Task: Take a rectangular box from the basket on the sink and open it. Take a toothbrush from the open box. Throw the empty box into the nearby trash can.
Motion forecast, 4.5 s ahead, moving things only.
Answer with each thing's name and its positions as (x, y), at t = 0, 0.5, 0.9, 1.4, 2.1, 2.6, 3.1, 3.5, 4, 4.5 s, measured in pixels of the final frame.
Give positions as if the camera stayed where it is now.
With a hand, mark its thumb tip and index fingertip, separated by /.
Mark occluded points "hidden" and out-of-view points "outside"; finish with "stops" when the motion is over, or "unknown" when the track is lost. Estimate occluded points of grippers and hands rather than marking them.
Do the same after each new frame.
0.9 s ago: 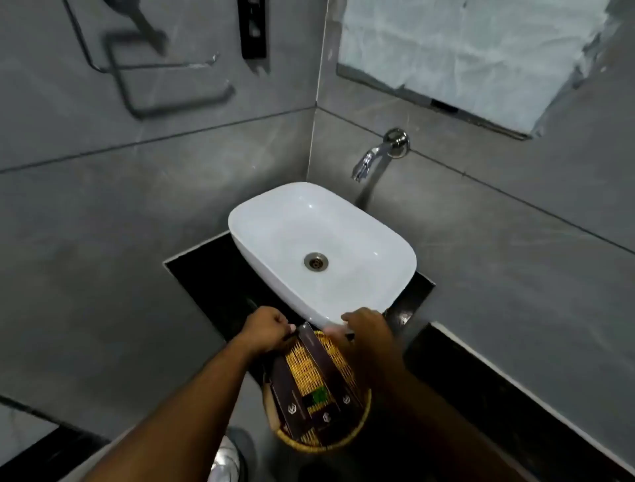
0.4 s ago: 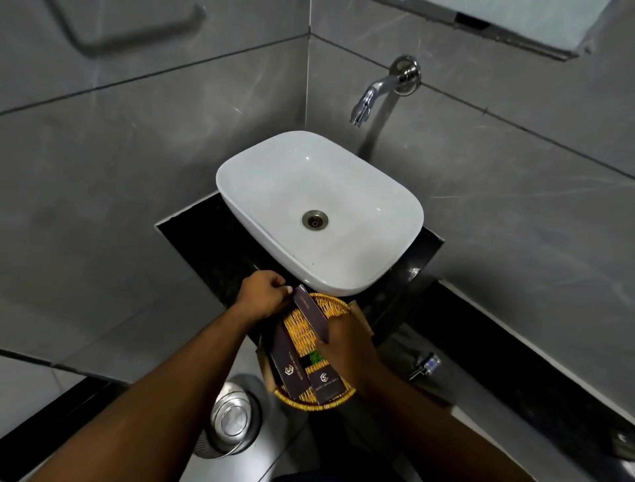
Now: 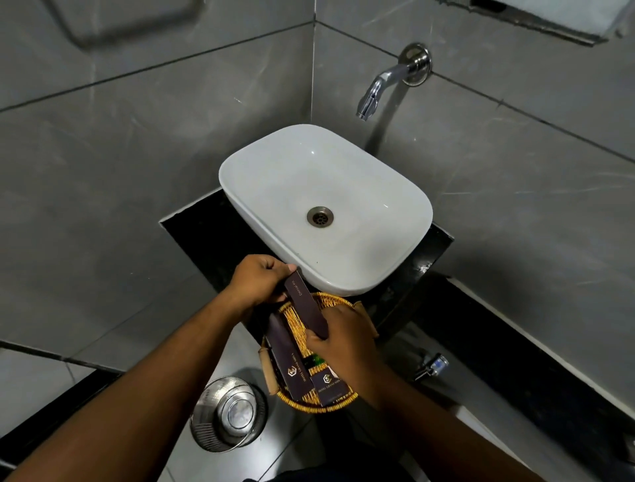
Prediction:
long dark brown cardboard box: (313, 314) (316, 310) (310, 326) (313, 318) (285, 276) (262, 272) (259, 285) (292, 321) (300, 327) (286, 307)
white toothbrush: hidden hidden hidden hidden hidden hidden (318, 312) (317, 338) (318, 349) (307, 325)
small red and blue toothpaste tube: hidden hidden hidden hidden hidden (327, 297) (354, 296) (344, 297) (328, 296) (328, 309)
left hand: (294, 265)/(290, 281) (284, 269)/(288, 271) (297, 281)/(284, 289) (313, 284)/(299, 294) (289, 277)/(283, 268) (251, 275)/(245, 267) (261, 290)/(265, 282) (319, 333)/(311, 307) (328, 343)/(323, 308) (310, 320)/(295, 290)
right hand: (306, 328)/(319, 324) (308, 331)/(325, 320) (317, 276)/(328, 275) (320, 251)/(321, 264) (335, 286)/(308, 290) (334, 282)/(325, 291) (354, 265)/(365, 288) (334, 264)/(343, 277) (328, 257)/(325, 262) (315, 268)/(321, 279)

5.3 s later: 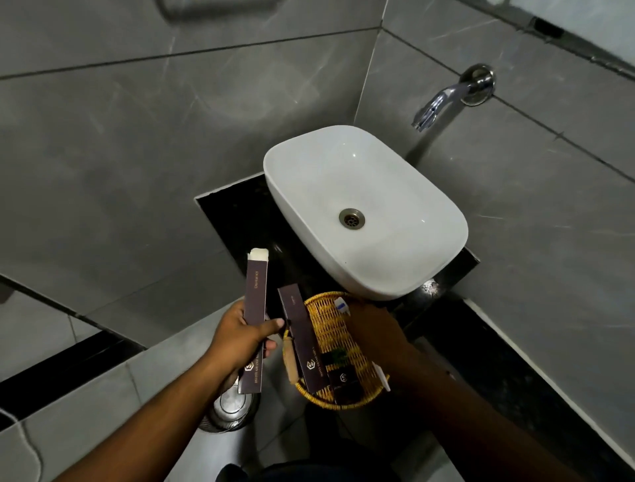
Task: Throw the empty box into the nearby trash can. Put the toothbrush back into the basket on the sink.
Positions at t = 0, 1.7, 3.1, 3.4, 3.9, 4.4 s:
long dark brown cardboard box: (254, 323) (238, 387) hidden hidden hidden hidden

